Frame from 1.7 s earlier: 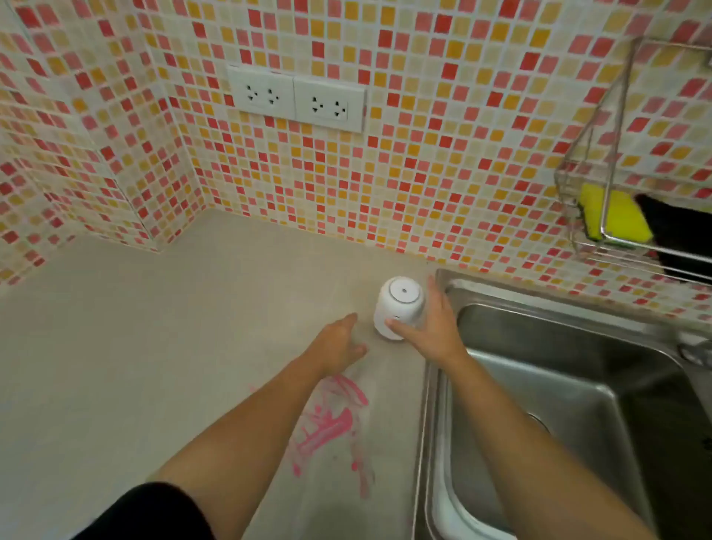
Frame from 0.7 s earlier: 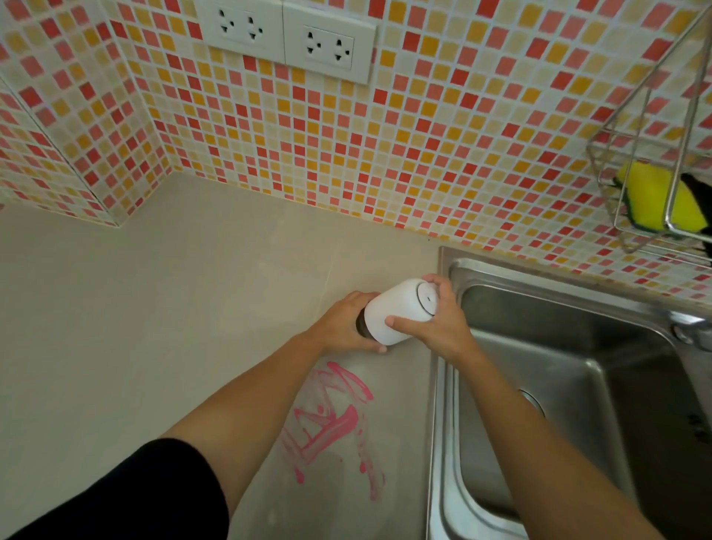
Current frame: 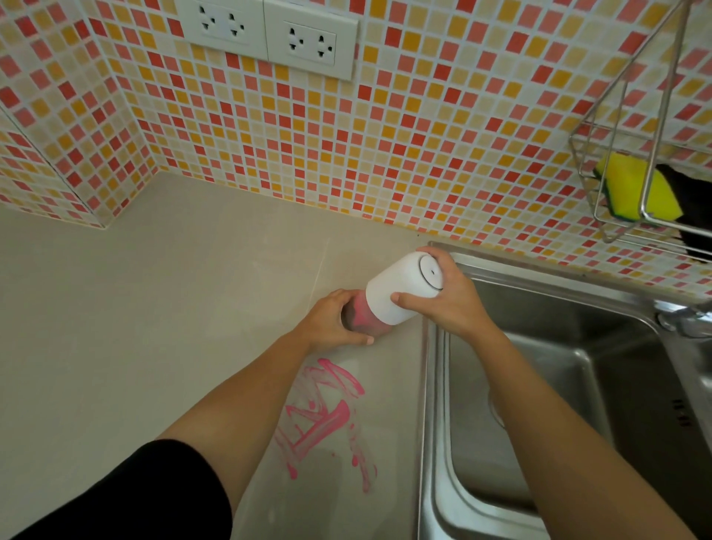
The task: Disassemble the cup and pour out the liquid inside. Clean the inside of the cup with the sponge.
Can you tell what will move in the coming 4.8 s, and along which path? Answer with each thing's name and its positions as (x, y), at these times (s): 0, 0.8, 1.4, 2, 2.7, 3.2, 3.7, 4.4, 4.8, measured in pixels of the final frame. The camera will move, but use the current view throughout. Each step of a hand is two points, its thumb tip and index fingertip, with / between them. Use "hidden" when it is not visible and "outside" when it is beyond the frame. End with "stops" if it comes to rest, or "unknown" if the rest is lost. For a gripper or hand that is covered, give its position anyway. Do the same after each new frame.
white plastic outer cup: (404, 287) (422, 296) (383, 305) (373, 304) stops
clear plastic inner cup: (363, 314) (330, 296) (321, 293) (577, 333) (580, 373) (604, 359) (680, 347) (674, 356) (671, 349)
small white toothbrush stick: hidden (434, 262) (384, 302) (379, 298) stops
chrome faucet handle: hidden hidden hidden (656, 318) (656, 318) (656, 318) (690, 329) outside outside
left hand: (374, 340)/(364, 293) (338, 329)/(328, 280) (335, 325)/(319, 274) (589, 385)/(582, 313) (546, 388)/(586, 353) (613, 394)/(603, 347) (695, 382)/(677, 333) (693, 387)/(667, 338) (687, 382)/(664, 332)
right hand: (395, 292)/(420, 249) (399, 312)/(427, 291) (374, 351)/(406, 299) (587, 376)/(604, 353) (676, 446)/outside (699, 418)/outside (687, 379)/(704, 341) (671, 396)/(691, 369) (686, 344)/(689, 323)

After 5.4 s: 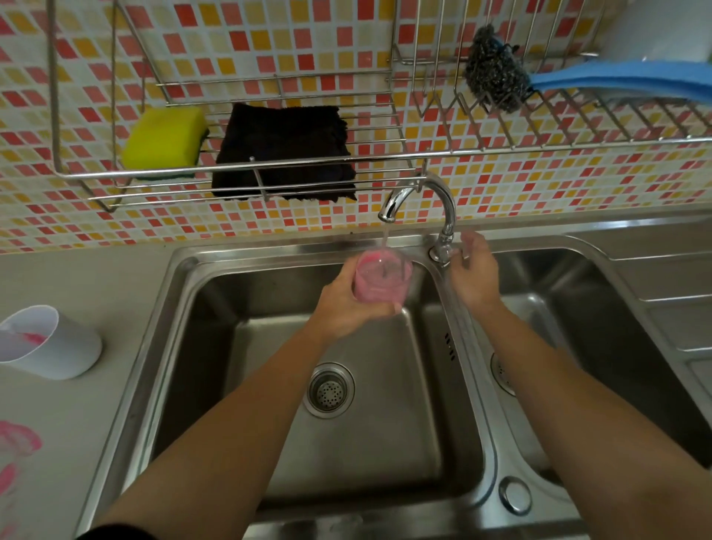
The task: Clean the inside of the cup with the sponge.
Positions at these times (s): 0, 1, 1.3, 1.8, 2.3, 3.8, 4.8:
clear plastic inner cup: (382, 278) (137, 317) (146, 315) (196, 313) (246, 333) (246, 323) (273, 324)
yellow and green sponge: (165, 140) (150, 124) (136, 74) (238, 289) (288, 326) (306, 297) (315, 332)
left hand: (401, 312)/(378, 259) (171, 359)/(140, 285) (175, 359)/(147, 284) (227, 356)/(192, 285) (267, 375)/(237, 301) (277, 364)/(230, 296) (293, 366)/(244, 305)
right hand: (457, 245)/(459, 237) (115, 156)/(167, 75) (124, 102)/(144, 23) (251, 331)/(203, 272) (303, 363)/(265, 332) (327, 339)/(277, 339) (339, 340)/(309, 347)

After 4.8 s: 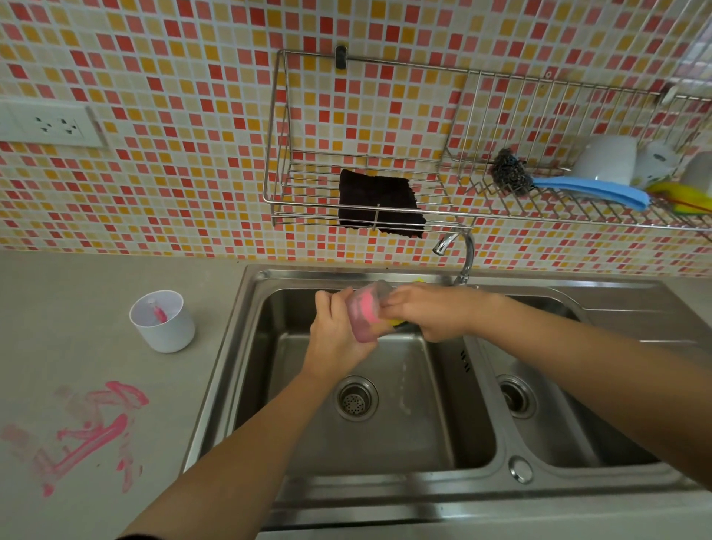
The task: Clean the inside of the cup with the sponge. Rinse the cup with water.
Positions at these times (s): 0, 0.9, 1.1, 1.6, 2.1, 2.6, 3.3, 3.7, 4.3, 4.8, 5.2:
clear plastic inner cup: (369, 311) (376, 309) (381, 311) (382, 308) (384, 304) (393, 314) (389, 322) (365, 313) (335, 302) (305, 286) (267, 273)
yellow and green sponge: (395, 320) (400, 305) (399, 319) (410, 297) (403, 322) (416, 317) (430, 316) (411, 302) (392, 235) (370, 153) (310, 191)
left hand: (381, 340)/(351, 296) (385, 337)/(359, 291) (391, 336)/(363, 290) (391, 343)/(370, 280) (390, 332)/(362, 285) (396, 348)/(376, 291) (386, 348)/(367, 300) (377, 343)/(343, 301) (356, 335)/(317, 288) (329, 322)/(293, 272) (297, 308)/(258, 259)
right hand: (417, 322)/(394, 327) (423, 322)/(393, 317) (422, 325)/(392, 325) (422, 317)/(402, 315) (426, 330)/(396, 318) (435, 333)/(415, 336) (434, 335)/(415, 309) (396, 318)/(399, 294) (394, 334)/(394, 341) (359, 135)/(379, 112) (288, 173)/(318, 163)

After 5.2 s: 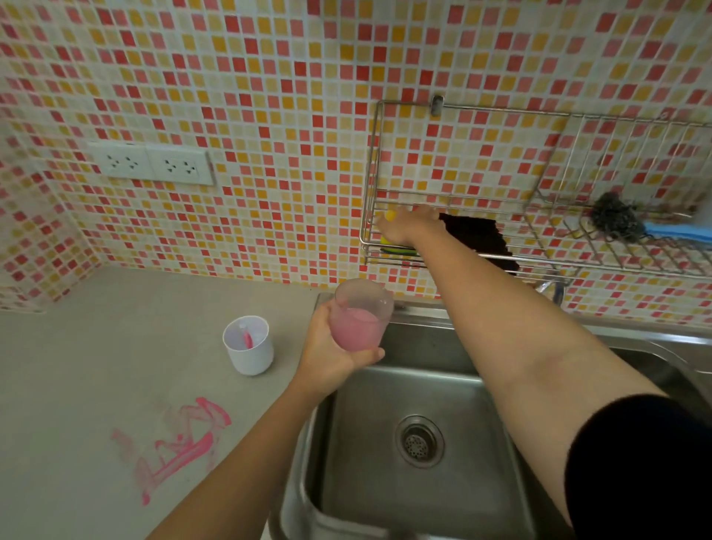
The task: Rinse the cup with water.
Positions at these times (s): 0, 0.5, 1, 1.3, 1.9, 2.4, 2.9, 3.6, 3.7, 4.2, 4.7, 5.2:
clear plastic inner cup: (360, 315) (421, 361) (457, 383) (476, 358) (497, 342) (495, 345) (503, 358) (512, 359) (511, 358) (499, 358) (471, 366) (459, 361)
left hand: (388, 353)/(352, 300) (428, 392)/(409, 335) (425, 388)/(460, 353) (445, 367)/(483, 336) (516, 374)/(488, 333) (519, 360)/(482, 336) (519, 376)/(493, 341) (527, 377)/(504, 337) (528, 377)/(503, 336) (511, 378)/(497, 339) (478, 392)/(469, 346) (447, 371)/(471, 340)
right hand: (377, 215)/(403, 205) (539, 265)/(539, 258) (550, 427)/(569, 412) (547, 426)/(567, 410) (537, 377)/(555, 338) (528, 370)/(535, 335) (532, 400)/(547, 372) (537, 400)/(545, 373) (540, 396)/(545, 374) (521, 361)/(514, 345) (547, 363)/(568, 351) (541, 390)/(555, 376)

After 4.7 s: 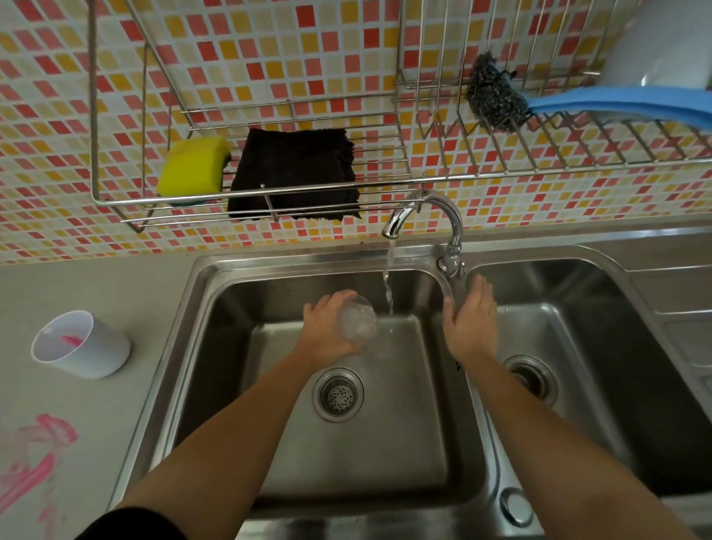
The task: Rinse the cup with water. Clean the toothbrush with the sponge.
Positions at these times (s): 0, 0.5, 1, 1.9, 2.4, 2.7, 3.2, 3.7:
clear plastic inner cup: (356, 321) (342, 317) (345, 283) (259, 349) outside outside outside outside
left hand: (364, 349)/(356, 296) (330, 330)/(356, 288) (326, 317)/(365, 285) (274, 372)/(232, 318) outside (18, 367)/outside (22, 322)/(43, 300) (51, 329)/(71, 320)
right hand: (451, 298)/(478, 279) (448, 328)/(467, 308) (468, 256)/(465, 268) (415, 345)/(437, 318) (150, 382)/(179, 339) (67, 387)/(135, 330) (53, 378)/(104, 328) (57, 375)/(107, 328)

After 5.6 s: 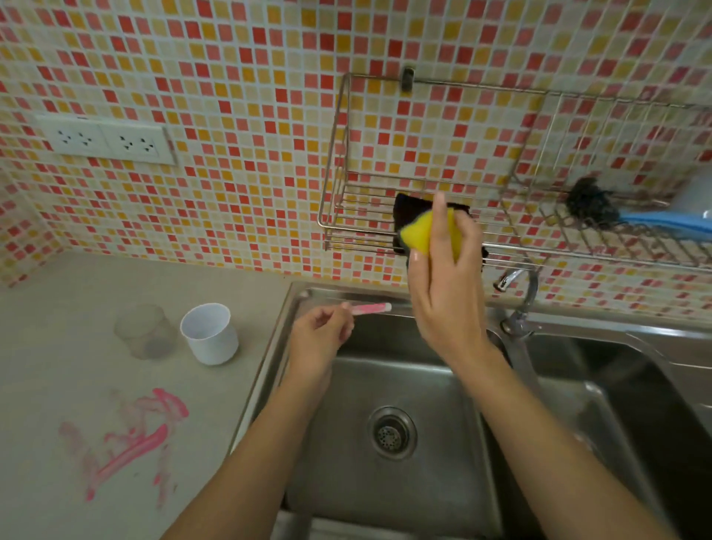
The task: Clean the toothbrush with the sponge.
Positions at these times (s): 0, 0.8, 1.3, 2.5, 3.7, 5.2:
small white toothbrush stick: (368, 308) (428, 333) (431, 341) (457, 324) (477, 332) (481, 321)
yellow and green sponge: (428, 232) (445, 321) (445, 327) (512, 353) (483, 330) (517, 322)
chrome faucet handle: (517, 327) (517, 327) (517, 327) (526, 328) (534, 327) hidden
left hand: (347, 305)/(354, 320) (422, 332)/(429, 333) (428, 346)/(422, 346) (445, 336)/(442, 340) (474, 332)/(467, 338) (461, 307)/(468, 320)
right hand: (415, 248)/(440, 193) (459, 320)/(451, 306) (461, 326)/(451, 313) (506, 355)/(534, 330) (492, 318)/(488, 314) (506, 324)/(521, 308)

